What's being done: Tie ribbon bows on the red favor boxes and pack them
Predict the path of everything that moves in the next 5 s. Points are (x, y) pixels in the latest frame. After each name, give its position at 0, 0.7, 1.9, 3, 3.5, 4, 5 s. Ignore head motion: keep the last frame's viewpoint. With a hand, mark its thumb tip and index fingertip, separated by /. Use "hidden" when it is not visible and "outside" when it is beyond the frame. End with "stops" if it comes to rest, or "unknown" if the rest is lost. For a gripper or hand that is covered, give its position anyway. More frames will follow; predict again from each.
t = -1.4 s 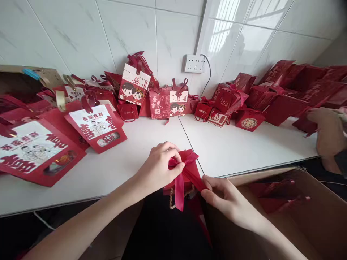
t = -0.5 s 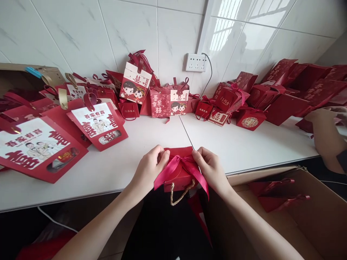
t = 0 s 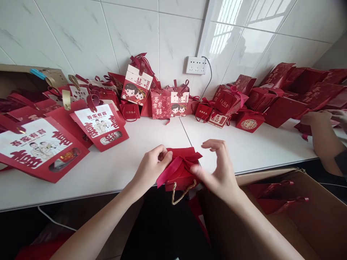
red favor box with ribbon and gold rope handle: (181, 170) (181, 166) (180, 168) (185, 163) (210, 173) (238, 168) outside
left hand: (171, 152)/(163, 162) (170, 152)/(162, 161) (170, 146)/(165, 149) (176, 159)/(175, 162) (210, 209)/(220, 212) (190, 144)/(189, 148) (237, 212)/(244, 205)
right hand: (188, 165)/(198, 149) (180, 188)/(176, 188) (192, 152)/(198, 164) (187, 186)/(198, 140) (210, 197)/(251, 154) (243, 201)/(288, 153) outside

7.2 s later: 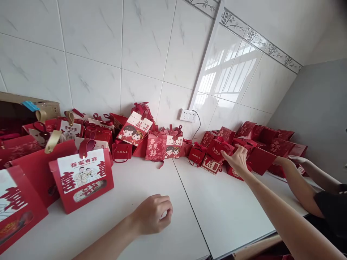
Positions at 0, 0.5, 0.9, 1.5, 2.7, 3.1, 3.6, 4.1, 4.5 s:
red favor box with ribbon and red cord handles: (220, 149) (191, 153) (160, 188) (159, 191) (160, 186) (159, 188) (157, 183) (158, 184) (155, 188)
left hand: (166, 211)/(167, 219) (162, 188)/(161, 180) (145, 171)/(149, 166) (152, 177)/(152, 172) (149, 194)/(163, 188) (157, 132)/(158, 131) (154, 119)/(153, 117) (159, 158)/(155, 162) (153, 177)/(142, 175)
right hand: (221, 151)/(233, 146) (191, 156)/(200, 146) (175, 167)/(175, 169) (172, 167)/(176, 181) (193, 156)/(194, 163) (188, 126)/(180, 135) (177, 131)/(167, 133) (185, 147)/(192, 164) (163, 188)/(176, 182)

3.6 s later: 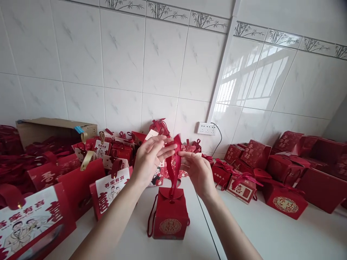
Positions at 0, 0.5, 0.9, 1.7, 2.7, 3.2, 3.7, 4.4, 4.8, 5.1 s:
red favor box with ribbon and red cord handles: (171, 214) (173, 212) (171, 214) (176, 222) (181, 227) (180, 229) (181, 228) (181, 232) (180, 230) (179, 230)
left hand: (167, 142)/(167, 139) (175, 180)/(170, 184) (168, 200)/(158, 197) (165, 207)/(151, 212) (170, 215)/(161, 221) (167, 203)/(160, 212) (168, 202)/(165, 209) (183, 205)/(177, 207) (187, 194)/(185, 196) (182, 195)/(178, 195)
right hand: (192, 153)/(181, 155) (201, 176)/(211, 196) (179, 217)/(194, 211) (192, 214)/(198, 221) (183, 210)/(179, 213) (182, 206)/(182, 204) (182, 205)/(181, 205) (183, 204)/(181, 202) (182, 207)/(181, 212) (183, 204)/(182, 207)

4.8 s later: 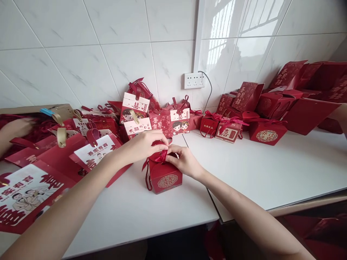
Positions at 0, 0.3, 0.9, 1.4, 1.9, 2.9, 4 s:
left hand: (166, 145)/(166, 147) (163, 147)/(161, 149) (153, 149)/(150, 153) (149, 153)/(144, 154) (151, 158)/(149, 155) (160, 148)/(167, 156) (165, 148)/(171, 151)

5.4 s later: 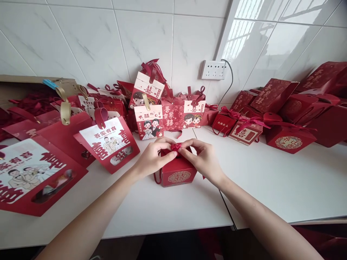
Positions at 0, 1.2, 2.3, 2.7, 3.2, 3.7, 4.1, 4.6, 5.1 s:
red favor box with ribbon and red cord handles: (178, 168) (181, 164) (182, 160) (181, 160) (181, 161) (181, 160) (180, 159) (184, 166) (187, 172)
left hand: (177, 151)/(179, 154) (171, 142)/(172, 149) (172, 153)/(164, 156) (176, 150)/(167, 158) (175, 147)/(166, 156) (173, 147)/(162, 155) (172, 149)/(160, 155) (173, 154)/(163, 159) (175, 159)/(173, 159)
right hand: (179, 147)/(179, 149) (190, 146)/(186, 151) (201, 136)/(209, 153) (187, 145)/(204, 161) (187, 146)/(196, 158) (191, 147)/(198, 155) (194, 151)/(204, 155) (200, 138)/(206, 145) (185, 147)/(189, 153)

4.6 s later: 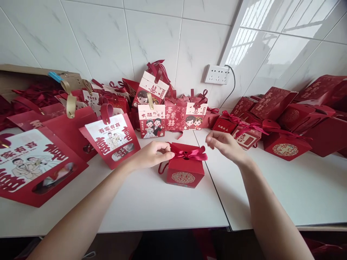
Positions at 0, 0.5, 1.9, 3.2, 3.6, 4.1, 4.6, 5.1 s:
red favor box with ribbon and red cord handles: (185, 167) (188, 173) (189, 179) stops
left hand: (175, 154)/(164, 159) (176, 160)/(174, 159) (188, 165)/(191, 167) (189, 165)/(190, 169) (190, 165)/(190, 168) (190, 166)/(192, 168) stops
right hand: (202, 141)/(207, 148) (186, 149)/(190, 155) (186, 145)/(188, 154) (196, 146)/(189, 150) (203, 148)/(194, 148) (192, 137)/(190, 141) (181, 146)/(185, 152) (208, 148)/(196, 148)

